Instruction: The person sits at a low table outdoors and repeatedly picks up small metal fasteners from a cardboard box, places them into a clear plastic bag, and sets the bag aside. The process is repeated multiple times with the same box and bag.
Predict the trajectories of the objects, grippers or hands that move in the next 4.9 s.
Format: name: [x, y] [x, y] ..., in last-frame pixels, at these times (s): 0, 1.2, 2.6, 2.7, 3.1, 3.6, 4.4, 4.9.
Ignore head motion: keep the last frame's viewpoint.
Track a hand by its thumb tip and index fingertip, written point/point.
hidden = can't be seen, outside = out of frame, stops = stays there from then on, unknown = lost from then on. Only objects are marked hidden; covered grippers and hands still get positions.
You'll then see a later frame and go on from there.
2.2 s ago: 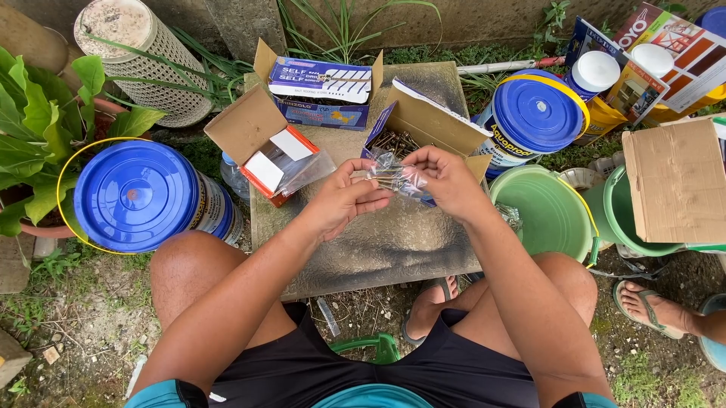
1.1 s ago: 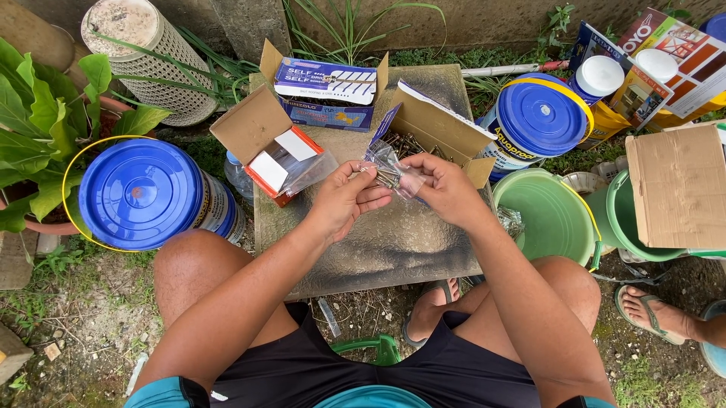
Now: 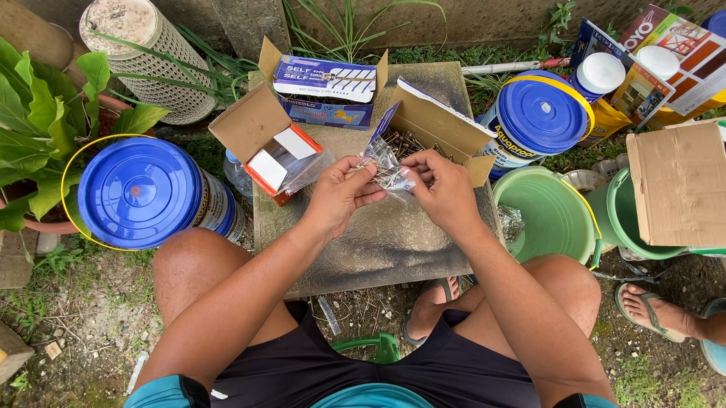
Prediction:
small clear plastic bag: [386, 171] [384, 165] [376, 159] [376, 160] [376, 162] [381, 169] stops
left hand: [373, 167]/[369, 166] [362, 157]/[364, 151] [357, 154]/[360, 155] [359, 157]/[361, 158] [365, 157]/[369, 153] [377, 165]/[379, 166] [377, 163]/[378, 164] [374, 166]/[373, 167]
right hand: [404, 171]/[404, 164] [454, 173]/[442, 183] [406, 170]/[409, 156] [404, 166]/[410, 156] [395, 166]/[397, 157] [402, 166]/[398, 155] [415, 162]/[405, 153] [412, 171]/[402, 148]

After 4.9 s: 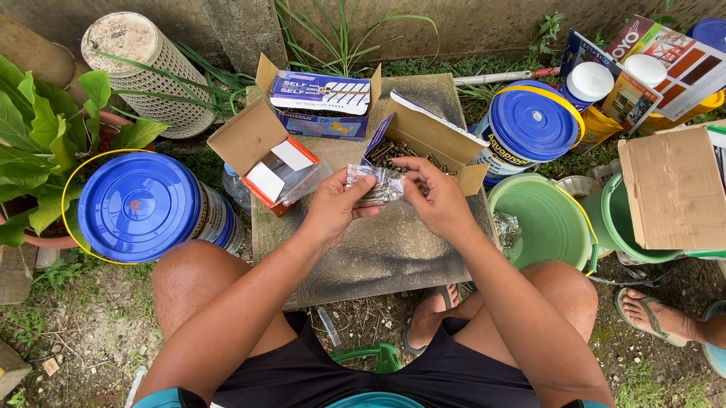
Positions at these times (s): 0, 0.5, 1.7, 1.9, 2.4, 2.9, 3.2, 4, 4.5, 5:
small clear plastic bag: [379, 185] [387, 182] [387, 183] [385, 185] [385, 201] [384, 202] [381, 196] [384, 200] [395, 212] [536, 171]
left hand: [371, 178]/[370, 179] [375, 182]/[371, 177] [393, 197]/[391, 196] [396, 201]/[393, 196] [382, 196]/[391, 189] [380, 188]/[389, 187] [376, 184]/[378, 174] [375, 188]/[374, 177] [382, 189]/[386, 182] [363, 170]/[370, 161]
right hand: [408, 182]/[398, 160] [415, 173]/[407, 160] [396, 190]/[395, 182] [391, 197]/[391, 187] [398, 187]/[396, 182] [397, 184]/[392, 181] [390, 182]/[382, 174] [398, 177]/[391, 172] [408, 188]/[394, 182] [545, 165]/[545, 153]

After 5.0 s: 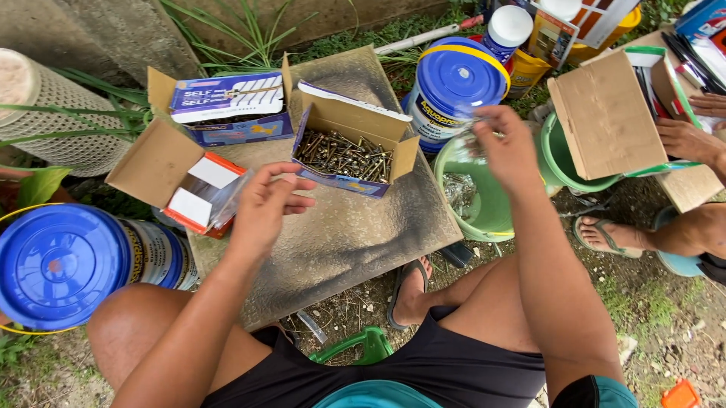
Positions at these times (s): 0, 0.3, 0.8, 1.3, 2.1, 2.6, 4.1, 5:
small clear plastic bag: [470, 133] [504, 147] hidden hidden hidden hidden hidden hidden
small clear plastic bag: hidden hidden hidden [255, 190] [196, 182] [256, 183] [318, 226] [318, 231]
left hand: [289, 177]/[295, 165] [271, 171]/[279, 167] [221, 185]/[218, 186] [252, 202]/[238, 199] [200, 179]/[183, 192] [260, 173]/[264, 177] [329, 216]/[325, 217] [325, 204]/[328, 210]
right hand: [477, 124]/[474, 112] [522, 140]/[531, 130] [506, 109]/[498, 106] [367, 158]/[361, 155] [372, 178]/[373, 169] [374, 172]/[374, 169] [333, 200]/[326, 189] [333, 219]/[334, 217]

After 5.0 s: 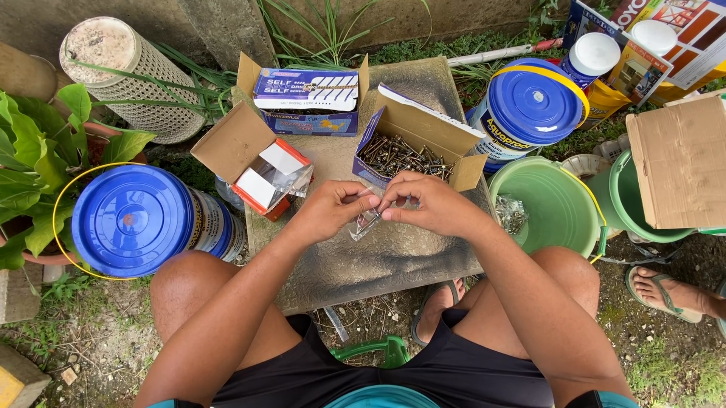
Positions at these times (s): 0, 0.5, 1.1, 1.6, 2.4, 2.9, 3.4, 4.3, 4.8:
small clear plastic bag: [365, 221] [366, 199] [376, 188] [362, 172] [360, 173] [357, 170] [371, 178] [371, 188] [368, 190]
left hand: [377, 196]/[378, 203] [370, 184]/[375, 189] [367, 183]/[372, 182] [346, 164]/[352, 164] [343, 165]/[350, 165] [337, 163]/[344, 163] [354, 172]/[362, 172] [358, 178]/[367, 178] [358, 175]/[367, 176]
right hand: [382, 213]/[383, 211] [387, 199]/[391, 192] [385, 213]/[381, 197] [419, 166]/[417, 161] [407, 173]/[410, 172] [420, 164]/[420, 159] [405, 185]/[403, 173] [389, 188]/[390, 182] [387, 202]/[383, 190]

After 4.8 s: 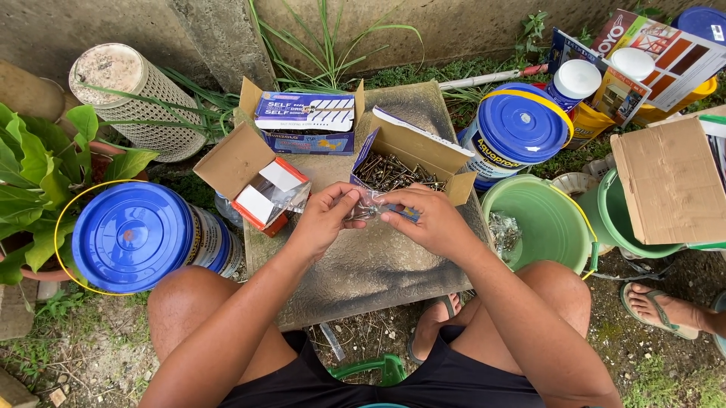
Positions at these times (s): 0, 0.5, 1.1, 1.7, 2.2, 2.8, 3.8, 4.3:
small clear plastic bag: [365, 205] [371, 203] [361, 193] [358, 191] [362, 191] [360, 191] [371, 207] [370, 214]
left hand: [356, 191]/[364, 193] [358, 193]/[366, 192] [342, 185]/[352, 183] [337, 182]/[347, 180] [341, 182]/[351, 181] [340, 182]/[349, 181] [355, 194]/[363, 194] [360, 196]/[369, 196]
right hand: [383, 216]/[380, 205] [382, 217]/[385, 206] [424, 194]/[414, 187] [422, 184]/[423, 178] [417, 189]/[406, 168] [414, 189]/[416, 174] [383, 209]/[392, 201] [375, 211]/[379, 205]

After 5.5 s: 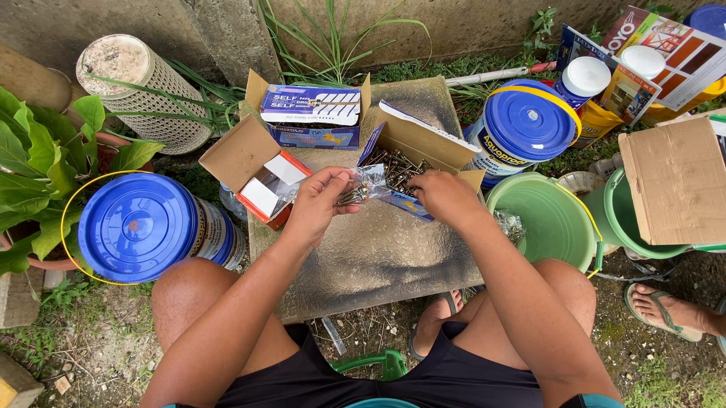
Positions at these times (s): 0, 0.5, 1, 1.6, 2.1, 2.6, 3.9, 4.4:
small clear plastic bag: [363, 185] [364, 185] [361, 184] [363, 185] [373, 195] [372, 202] [373, 208] [374, 211]
metal screw: hidden hidden hidden [409, 175] [387, 193] hidden hidden hidden
left hand: [343, 175]/[353, 175] [342, 175]/[351, 175] [340, 174]/[350, 174] [342, 175]/[352, 175] [353, 183]/[363, 183] [358, 189]/[369, 188] [364, 193]/[373, 192] [365, 195]/[374, 194]
right hand: [419, 191]/[410, 185] [418, 197]/[413, 184] [428, 197]/[430, 193] [421, 167]/[420, 152] [391, 194]/[391, 181] [390, 199]/[389, 189] [389, 199]/[386, 194] [390, 202]/[386, 199]

